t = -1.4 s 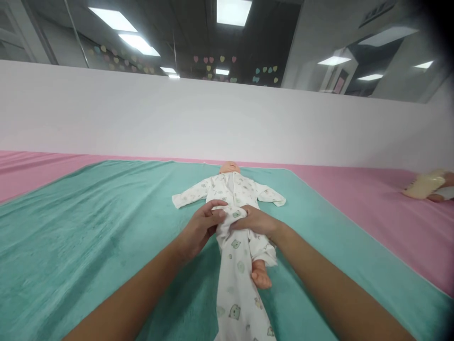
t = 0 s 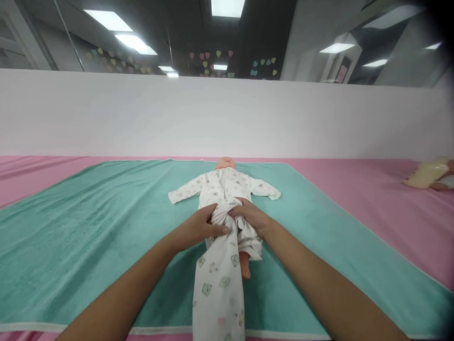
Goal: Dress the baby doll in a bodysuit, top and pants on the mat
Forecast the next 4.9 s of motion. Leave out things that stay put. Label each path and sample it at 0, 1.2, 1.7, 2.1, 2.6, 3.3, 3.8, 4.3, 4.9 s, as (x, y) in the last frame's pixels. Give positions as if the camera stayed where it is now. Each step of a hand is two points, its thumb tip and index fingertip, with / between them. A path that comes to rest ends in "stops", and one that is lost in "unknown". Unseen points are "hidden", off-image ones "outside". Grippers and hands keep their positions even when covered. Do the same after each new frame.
white patterned baby pants: (223, 260) (232, 256) (227, 253) (230, 254) (236, 251) (237, 248) (233, 247) (236, 249) (226, 243)
left hand: (230, 227)/(230, 222) (227, 224)/(230, 216) (227, 222)/(228, 217) (230, 235)/(231, 235) (220, 220)/(227, 226) (227, 233)/(231, 230) (222, 223)/(233, 224) (233, 248)/(239, 229) (225, 227)/(232, 223)
right hand: (229, 215)/(223, 210) (226, 217)/(216, 212) (228, 235)/(218, 227) (235, 232)/(223, 222) (227, 233)/(220, 227) (230, 226)/(219, 218) (228, 245)/(220, 232) (233, 234)/(223, 226) (227, 238)/(222, 231)

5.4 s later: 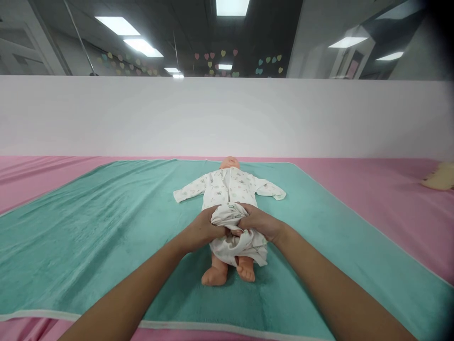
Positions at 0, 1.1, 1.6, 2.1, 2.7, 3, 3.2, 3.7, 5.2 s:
white patterned baby pants: (234, 239) (218, 269) (211, 274) (224, 262) (220, 243) (223, 242) (231, 249) stops
baby doll: (230, 203) (230, 203) (230, 203) (230, 203) (237, 211) (238, 210) (231, 199) stops
left hand: (237, 234)/(238, 222) (211, 276)/(218, 253) (204, 283)/(207, 274) (225, 270)/(222, 264) (219, 247)/(211, 234) (201, 237)/(207, 227) (211, 218)/(208, 205) (191, 188)/(192, 189) (225, 202)/(223, 210)
right hand: (239, 231)/(228, 220) (222, 246)/(216, 239) (225, 263)/(217, 248) (233, 254)/(217, 237) (236, 240)/(224, 234) (235, 241)/(227, 229) (238, 219)/(231, 222) (246, 201)/(247, 205) (252, 239)/(252, 230)

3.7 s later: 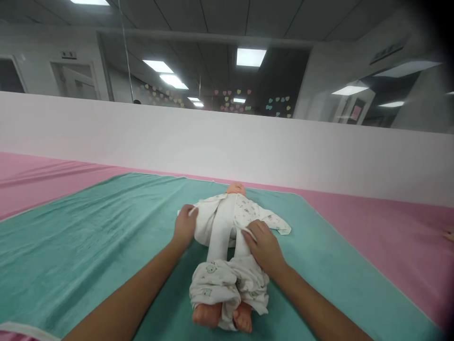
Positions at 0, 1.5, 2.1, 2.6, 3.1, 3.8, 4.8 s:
white patterned baby pants: (230, 284) (228, 285) (232, 276) (233, 283) (234, 293) (234, 278) (233, 257)
left hand: (197, 210)/(197, 212) (228, 231)/(225, 239) (231, 243)/(219, 249) (228, 258)/(235, 259) (233, 281)/(236, 281) (229, 246)/(231, 245) (219, 215)/(224, 214)
right hand: (249, 232)/(250, 236) (252, 276)/(253, 266) (262, 265)/(270, 267) (253, 264)/(256, 269) (267, 271)/(268, 266) (258, 254)/(254, 227) (253, 222)/(243, 217)

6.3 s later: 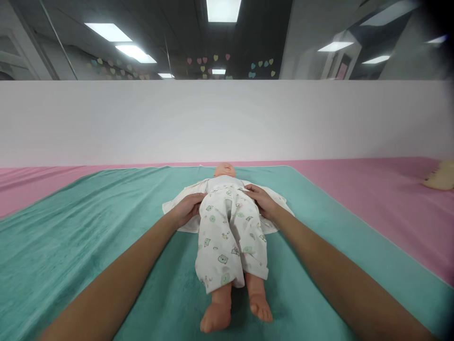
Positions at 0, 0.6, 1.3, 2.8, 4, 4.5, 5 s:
white patterned baby pants: (230, 235) (230, 233) (227, 234) (228, 243) (224, 235) (220, 240) (222, 239)
right hand: (245, 193)/(244, 192) (239, 183)/(242, 190) (241, 189)/(242, 190) (240, 192)/(243, 192) (245, 206)/(240, 201) (242, 208)/(236, 198) (247, 202)/(246, 200)

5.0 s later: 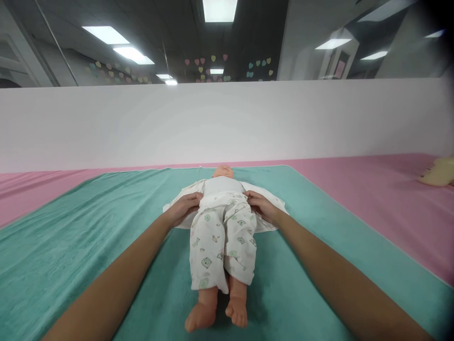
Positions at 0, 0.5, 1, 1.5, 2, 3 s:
right hand: (247, 203)/(245, 200) (243, 188)/(247, 197) (243, 191)/(246, 192) (244, 192)/(242, 194) (245, 194)/(245, 193) (238, 193)/(245, 195)

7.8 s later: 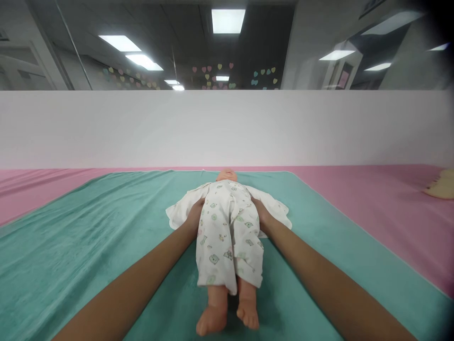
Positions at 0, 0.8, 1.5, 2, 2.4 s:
white patterned baby pants: (229, 234) (230, 235) (234, 242) stops
baby doll: (228, 213) (232, 222) stops
left hand: (214, 201)/(216, 202) (207, 309)/(215, 300) (201, 294)/(207, 296) (195, 311)/(206, 300) (193, 311)/(213, 283)
right hand: (244, 202)/(240, 201) (230, 294)/(229, 305) (226, 302)/(221, 297) (220, 321)/(209, 323) (216, 329)/(212, 310)

